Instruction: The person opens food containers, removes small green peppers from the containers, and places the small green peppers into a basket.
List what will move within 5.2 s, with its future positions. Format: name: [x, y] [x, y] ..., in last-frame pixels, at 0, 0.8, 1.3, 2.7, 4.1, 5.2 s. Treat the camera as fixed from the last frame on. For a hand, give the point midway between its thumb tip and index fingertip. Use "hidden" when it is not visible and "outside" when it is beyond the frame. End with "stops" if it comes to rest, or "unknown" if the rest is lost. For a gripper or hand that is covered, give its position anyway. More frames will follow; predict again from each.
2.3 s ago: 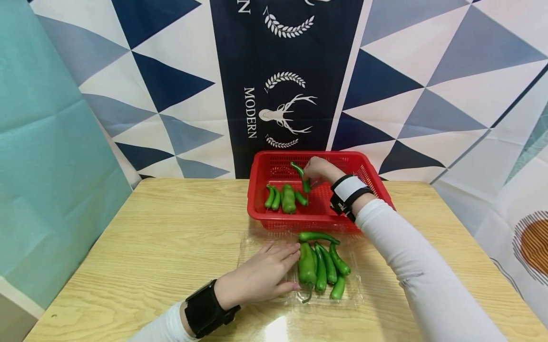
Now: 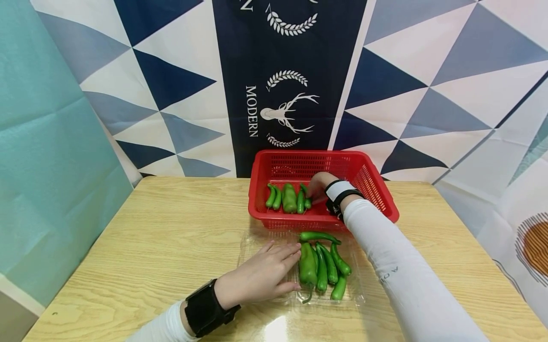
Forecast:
right hand: [316, 197] [315, 198] [314, 198] [318, 186] [329, 197] [333, 238]

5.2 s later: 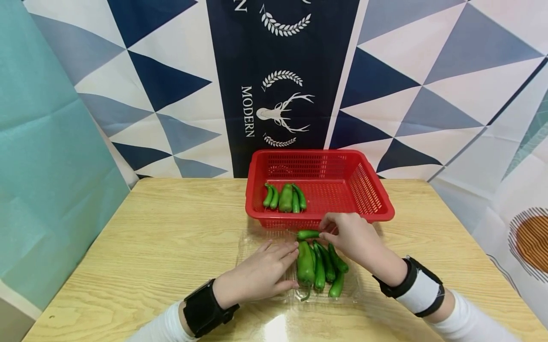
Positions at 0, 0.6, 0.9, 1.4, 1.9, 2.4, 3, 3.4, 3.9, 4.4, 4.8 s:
long green pepper with thin stem: [315, 234] [315, 234] [315, 235] [312, 241] [312, 242] [312, 241] [311, 237] [311, 232] [310, 222] [313, 197] [312, 185]
right hand: [330, 235] [327, 239] [325, 237] [323, 242] [321, 245] [322, 244] [320, 239] [320, 233] [319, 223] [322, 200] [321, 186]

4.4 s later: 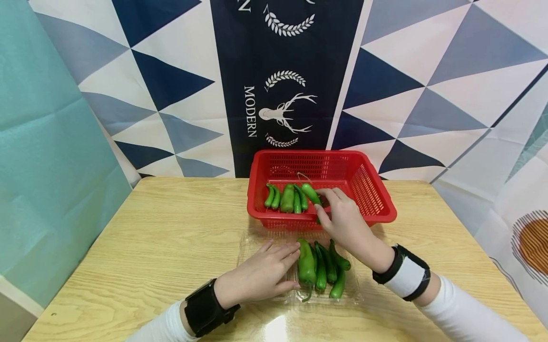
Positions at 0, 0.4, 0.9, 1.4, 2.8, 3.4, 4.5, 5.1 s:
long green pepper with thin stem: [315, 198] [314, 186] [313, 175] [310, 171] [308, 176] [313, 189] [311, 198] [310, 198]
right hand: [324, 201] [323, 187] [322, 174] [321, 171] [321, 176] [326, 188] [323, 195] [321, 198]

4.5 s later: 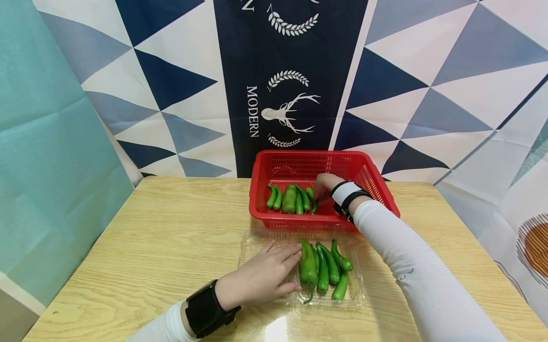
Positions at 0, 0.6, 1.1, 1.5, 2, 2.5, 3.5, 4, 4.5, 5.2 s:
slender bent green pepper: [340, 258] [340, 258] [340, 258] [340, 258] [340, 258] [340, 258] [340, 258] [340, 258] [338, 252] [335, 244]
right hand: [326, 196] [323, 199] [323, 198] [325, 194] [325, 188] [322, 196] [334, 232] [342, 248] [344, 259] [343, 256]

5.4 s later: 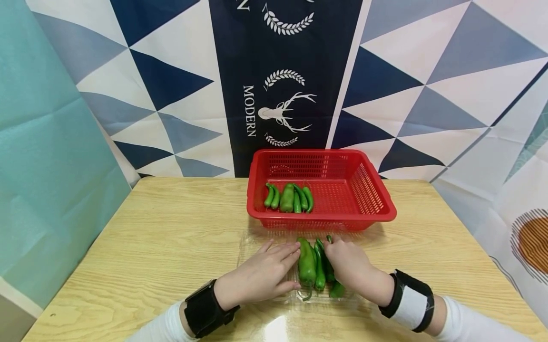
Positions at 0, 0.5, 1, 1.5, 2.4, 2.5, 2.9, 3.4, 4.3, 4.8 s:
slender bent green pepper: [330, 241] [329, 243] [329, 244] [328, 247] [324, 246] [324, 246] [323, 241] [321, 233] [314, 215] [319, 196]
right hand: [338, 250] [343, 258] [343, 261] [344, 260] [334, 243] [334, 243] [332, 239] [328, 233] [327, 216] [330, 197]

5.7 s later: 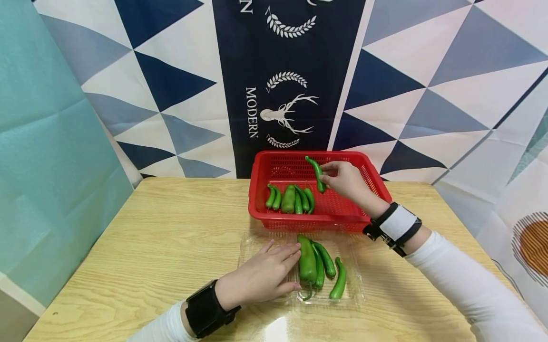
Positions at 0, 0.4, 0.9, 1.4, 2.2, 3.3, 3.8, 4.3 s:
slender bent green pepper: [319, 173] [316, 165] [312, 166] [316, 173] [322, 193] [321, 199] stops
right hand: [329, 174] [326, 166] [322, 165] [327, 174] [334, 193] [332, 201] stops

